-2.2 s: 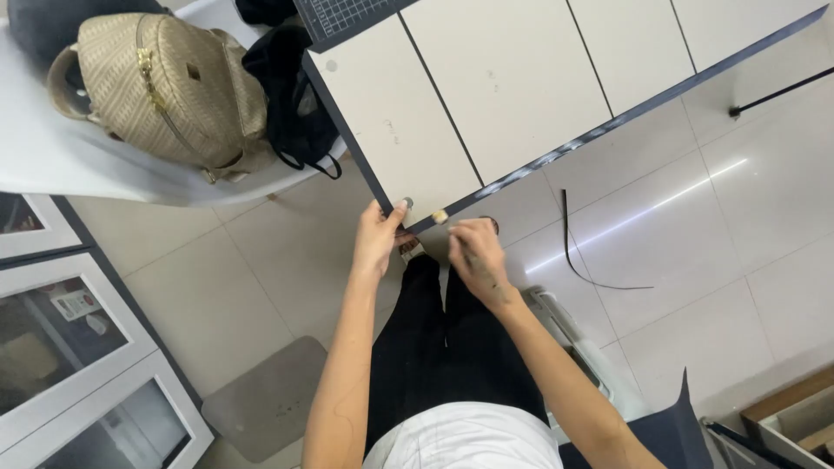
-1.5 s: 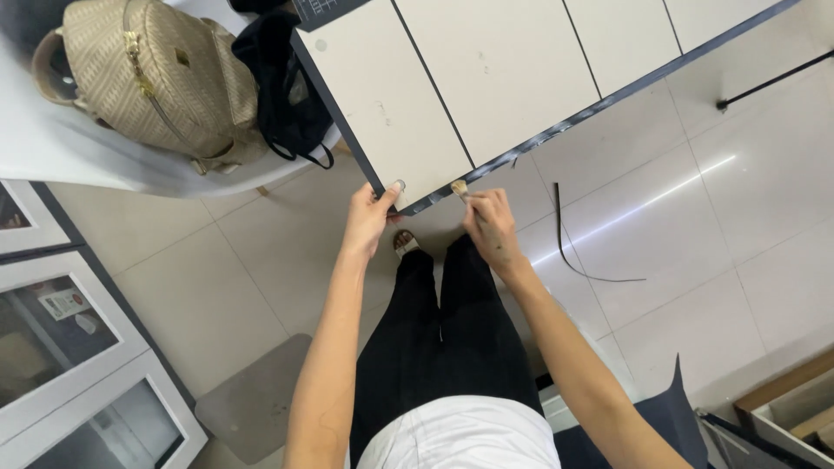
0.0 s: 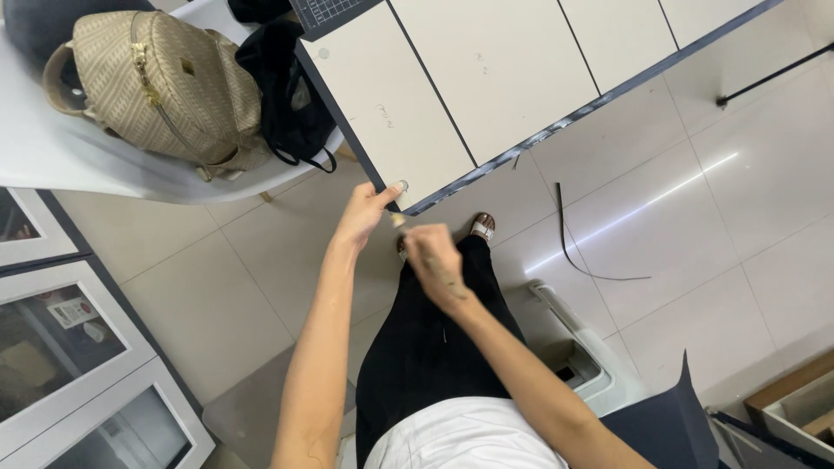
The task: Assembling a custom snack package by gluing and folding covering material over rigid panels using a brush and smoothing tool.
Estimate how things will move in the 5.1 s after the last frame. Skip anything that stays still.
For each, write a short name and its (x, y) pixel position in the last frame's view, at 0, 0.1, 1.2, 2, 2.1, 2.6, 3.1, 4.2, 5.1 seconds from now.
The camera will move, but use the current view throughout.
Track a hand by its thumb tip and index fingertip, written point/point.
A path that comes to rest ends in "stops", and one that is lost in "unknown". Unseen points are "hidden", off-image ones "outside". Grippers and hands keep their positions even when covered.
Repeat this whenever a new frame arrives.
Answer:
beige panel board with black covering: (534, 52) (533, 52) (537, 53) (546, 46) (545, 45) (552, 30) (555, 24) (543, 26) (544, 29)
wooden-handled glue brush: (420, 250) (475, 245) (476, 241) (491, 216) (538, 177) (509, 191) (562, 155) (614, 143) (629, 137)
left hand: (407, 187)/(410, 187) (406, 186)/(409, 186) (402, 183)/(403, 175) (406, 184)/(403, 176) (407, 185)/(403, 176) (411, 185)/(405, 175) (415, 181)/(407, 171) (459, 185)/(475, 133) (459, 186)/(475, 134)
right hand: (405, 240)/(409, 246) (443, 217)/(445, 226) (438, 219)/(443, 221) (457, 205)/(455, 211) (510, 163)/(503, 170) (477, 184)/(476, 190) (554, 152)/(549, 147) (593, 120)/(582, 130) (613, 120)/(596, 129)

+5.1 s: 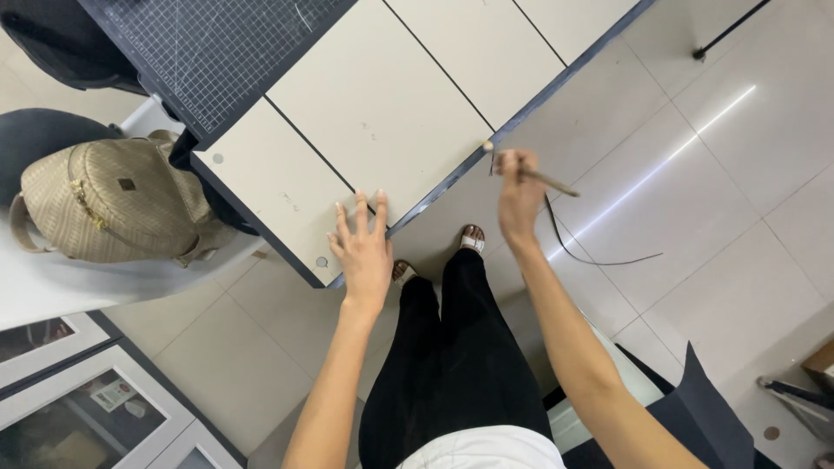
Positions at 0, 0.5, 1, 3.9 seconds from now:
beige panel board with black covering: (424, 85) (423, 88) (423, 93) outside
wooden-handled glue brush: (532, 172) (462, 221) (497, 216) hidden
left hand: (383, 248)/(382, 200) (386, 248)/(381, 199) (373, 267)/(375, 204) (175, 215)/(154, 179)
right hand: (510, 159)/(498, 169) (442, 206)/(441, 220) (456, 202)/(447, 216) outside

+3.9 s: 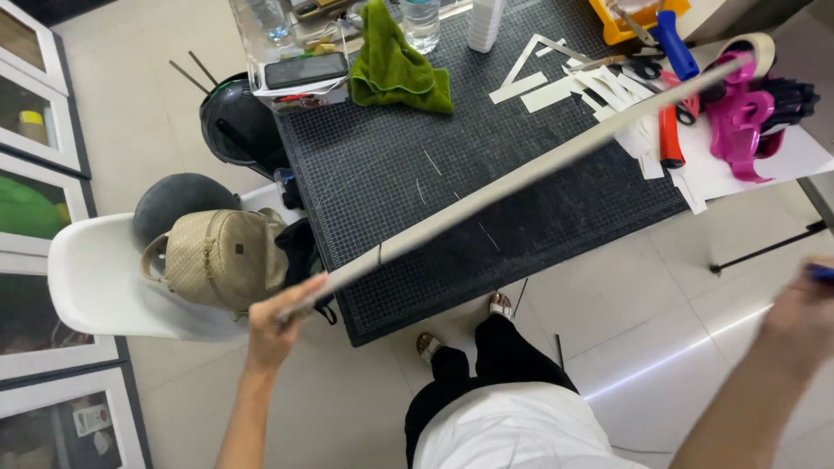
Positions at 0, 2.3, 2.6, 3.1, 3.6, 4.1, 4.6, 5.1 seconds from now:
beige panel board with black covering: (502, 189) hidden (501, 159) (530, 134) (531, 137) (543, 134) (538, 138) (536, 144)
blue and black squeegee: (820, 272) outside outside outside (712, 57) (768, 31) (619, 167) (711, 54)
right hand: outside/(832, 268) (667, 9)/outside (674, 14)/outside outside (706, 16)/outside outside (639, 117)/(627, 129) (697, 69)/(714, 50)

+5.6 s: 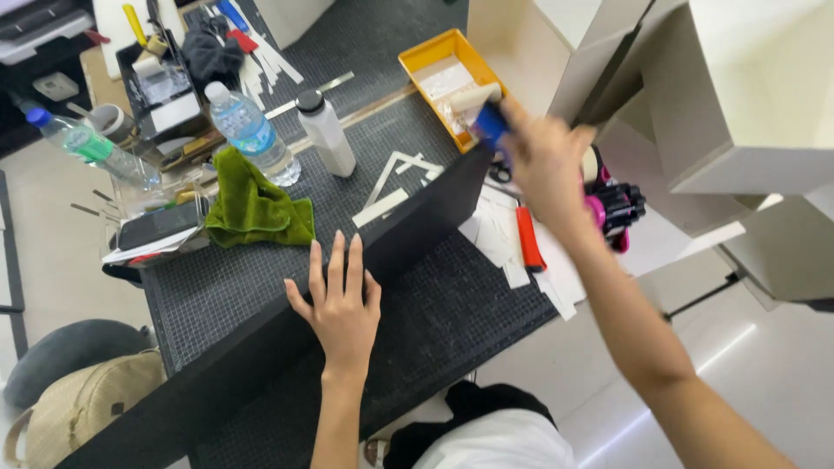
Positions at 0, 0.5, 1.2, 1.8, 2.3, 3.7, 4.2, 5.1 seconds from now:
beige panel board with black covering: (306, 326) (314, 315) (293, 321) (283, 324) (284, 323) (299, 317) (278, 325) (264, 330)
blue and black squeegee: (493, 126) (516, 208) (548, 220) stops
left hand: (363, 269)/(359, 238) (365, 266)/(362, 235) (396, 237)/(396, 210) (462, 151)/(468, 150) (371, 219)/(370, 223) (269, 295)/(274, 292) (194, 346)/(196, 347) (120, 393)/(118, 398)
right hand: (503, 141)/(505, 105) (521, 184)/(518, 172) (477, 137)/(474, 153) (489, 139)/(475, 150) (484, 137)/(475, 142) (337, 247)/(335, 248) (305, 262)/(305, 269) (261, 298)/(254, 291)

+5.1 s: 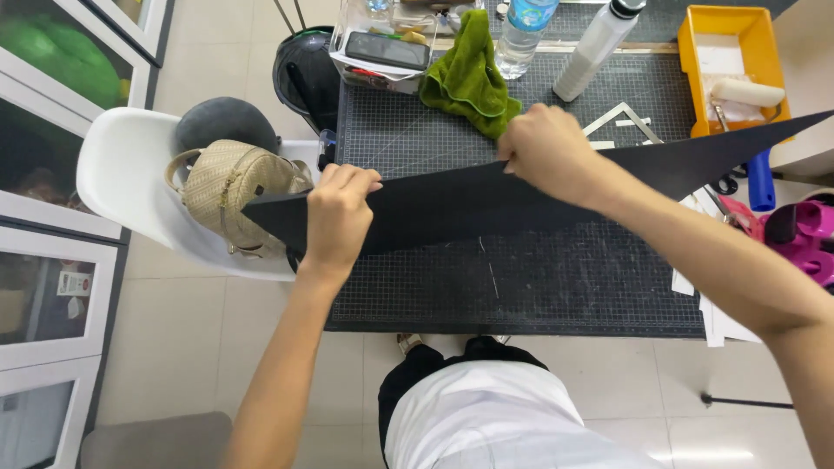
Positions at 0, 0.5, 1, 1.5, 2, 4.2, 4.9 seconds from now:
beige panel board with black covering: (515, 198) (518, 204) (524, 209) (515, 215) (490, 226) (437, 313) (466, 243)
left hand: (379, 179)/(378, 183) (376, 189)/(380, 190) (318, 206)/(318, 207) (275, 204)/(272, 207) (267, 211)/(263, 217) (446, 428)/(441, 440) (535, 242)/(533, 222)
right hand: (509, 169)/(508, 159) (412, 191)/(410, 186) (365, 197)/(360, 205) (369, 207)/(359, 217) (556, 212)/(517, 189) (449, 137)/(455, 128) (616, 312)/(629, 280)

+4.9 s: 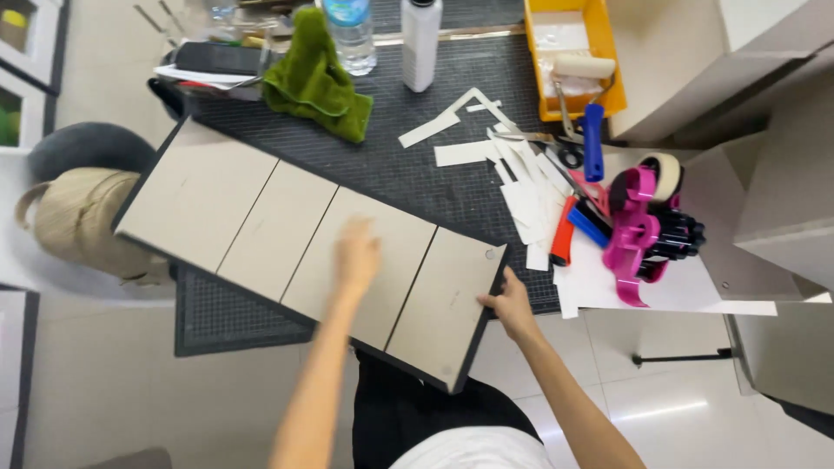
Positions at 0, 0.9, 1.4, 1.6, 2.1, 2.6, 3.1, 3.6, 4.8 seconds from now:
beige panel board with black covering: (319, 248) (374, 265) (340, 248) (333, 242) (332, 245) (343, 251) (350, 250) (355, 256) (357, 265)
blue and black squeegee: (590, 223) (589, 200) (226, 139) (223, 140) (264, 166) (298, 206) (345, 207) (410, 199) (473, 228)
left hand: (376, 240)/(372, 219) (257, 212)/(229, 196) (257, 191)/(221, 174) (256, 197)/(216, 176) (242, 190)/(217, 172) (265, 193)/(221, 169) (266, 191)/(222, 167) (265, 193)/(218, 171) (266, 189)/(215, 173)
right hand: (474, 297)/(489, 263) (577, 221)/(603, 190) (250, 149)/(228, 140) (240, 149)/(224, 143) (275, 179)/(260, 173) (311, 211)/(297, 207) (360, 210)/(346, 207) (425, 210)/(409, 200) (488, 236)/(468, 226)

